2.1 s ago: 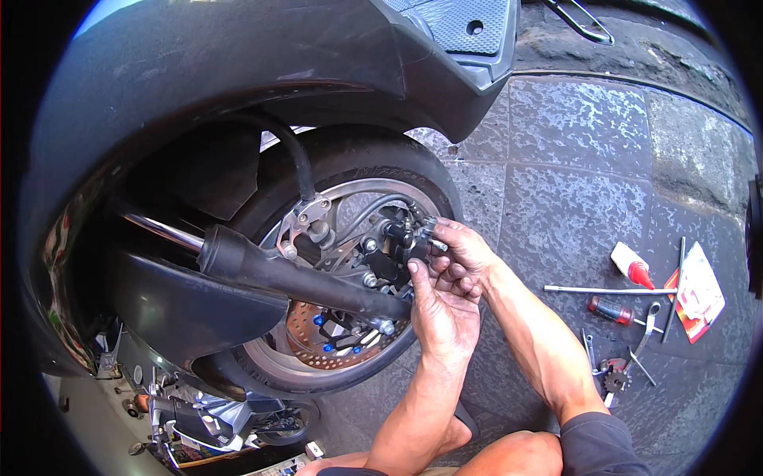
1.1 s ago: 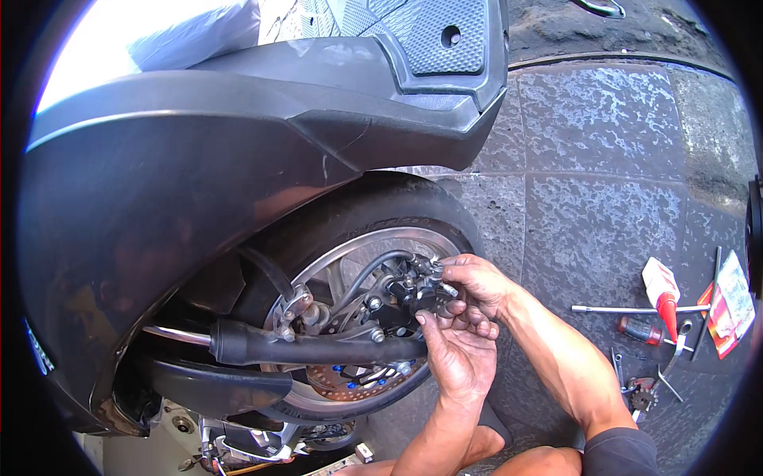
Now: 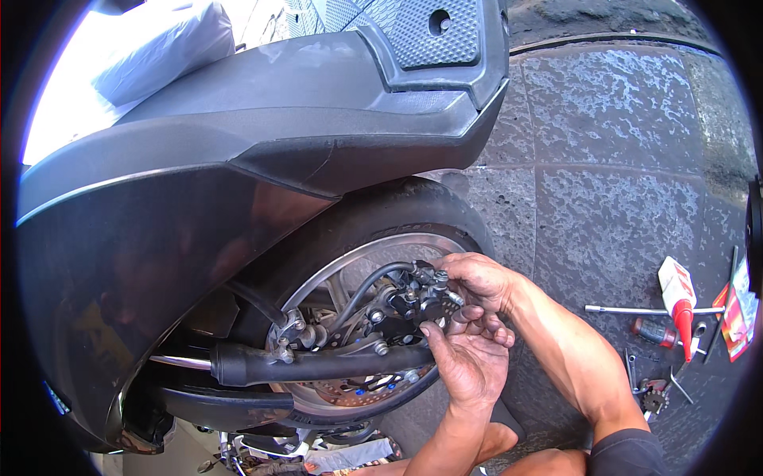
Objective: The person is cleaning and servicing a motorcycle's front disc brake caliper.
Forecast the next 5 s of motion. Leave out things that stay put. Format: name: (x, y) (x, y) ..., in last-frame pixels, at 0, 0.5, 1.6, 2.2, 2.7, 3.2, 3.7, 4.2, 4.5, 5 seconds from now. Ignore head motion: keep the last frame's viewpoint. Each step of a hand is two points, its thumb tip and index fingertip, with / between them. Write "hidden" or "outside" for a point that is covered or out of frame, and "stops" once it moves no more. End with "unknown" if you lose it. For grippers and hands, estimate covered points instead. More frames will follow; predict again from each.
black brake caliper: (423, 296) (421, 287) (436, 277) (424, 282) (424, 279) (417, 289) (423, 284) (418, 289) stops
silver caliper bolt: (454, 297) (453, 294) (470, 274) (455, 287) (452, 289) (447, 288) stops
left hand: (416, 327)/(475, 315) (453, 290)/(471, 275) (457, 386)/(468, 369) (547, 360)/(538, 320) (565, 361)/(561, 341) (571, 367)/(569, 342) (559, 366)/(560, 347) (568, 392)/(576, 365) (535, 274)/(548, 260) (600, 295)/(597, 287)
right hand: (437, 273)/(423, 276) (441, 277)/(427, 268) (460, 294)/(456, 268) (474, 302)/(465, 294) (462, 285)/(448, 278) (455, 285)/(448, 276) (456, 282)/(450, 245) (457, 295)/(458, 259) (670, 334)/(677, 314) (697, 307)/(708, 267)

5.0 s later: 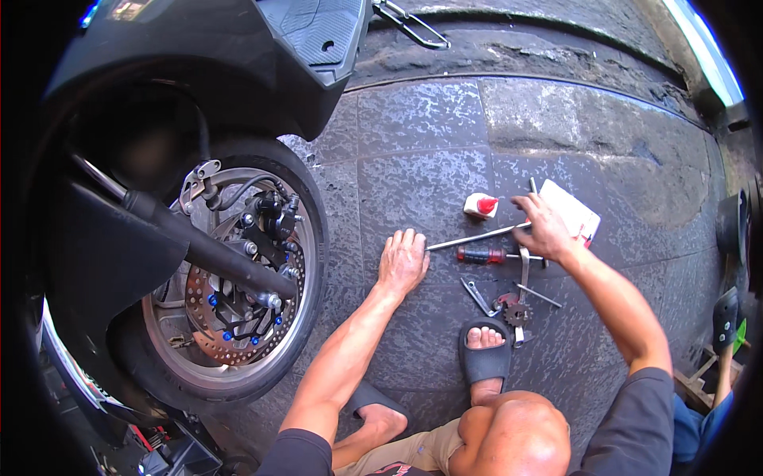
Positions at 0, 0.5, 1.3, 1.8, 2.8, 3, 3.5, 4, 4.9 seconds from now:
steel T-handle socket wrench: (486, 234) (484, 243) (436, 241) (405, 242) (412, 239) (407, 237) (402, 241) (402, 239) (414, 232)
white bottle with red nozzle: (480, 206) (457, 106) (448, 111) stops
left hand: (423, 253)/(418, 245) (429, 262)/(423, 253) (344, 223)/(361, 222) (311, 222)/(333, 219) (425, 230)/(452, 239) (419, 228)/(450, 236) (269, 211)/(263, 192) (264, 210)/(253, 210) (434, 226)/(466, 236)
right hand: (513, 231)/(511, 201) (451, 128)/(465, 111) (504, 261)/(496, 248) (475, 260)/(468, 240) (518, 251)/(492, 214) (500, 257)/(489, 219) (471, 262)/(466, 240) (469, 244)/(475, 270) (527, 303)/(492, 291)

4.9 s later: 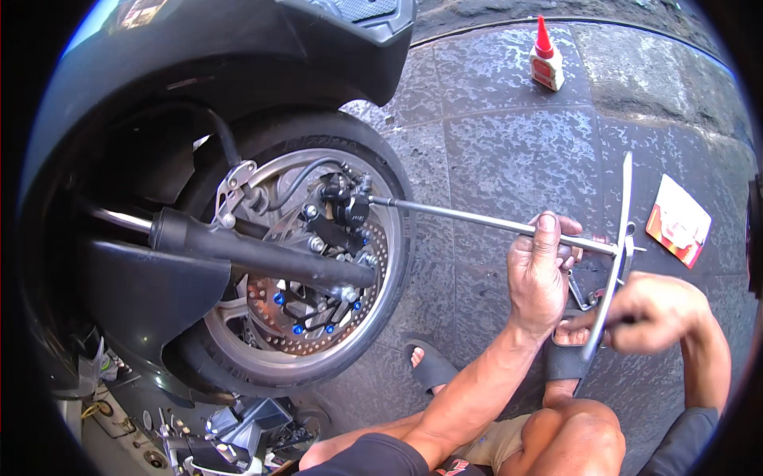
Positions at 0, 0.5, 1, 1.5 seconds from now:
silver caliper bolt: (371, 199) (359, 207) (355, 210) (369, 205)
left hand: (534, 217)/(570, 231) (521, 217)/(556, 229) (529, 209)/(562, 223) (532, 204)/(565, 215)
right hand: (623, 321)/(589, 301) (630, 264)/(600, 221) (626, 326)/(593, 304) (616, 210)/(602, 271)

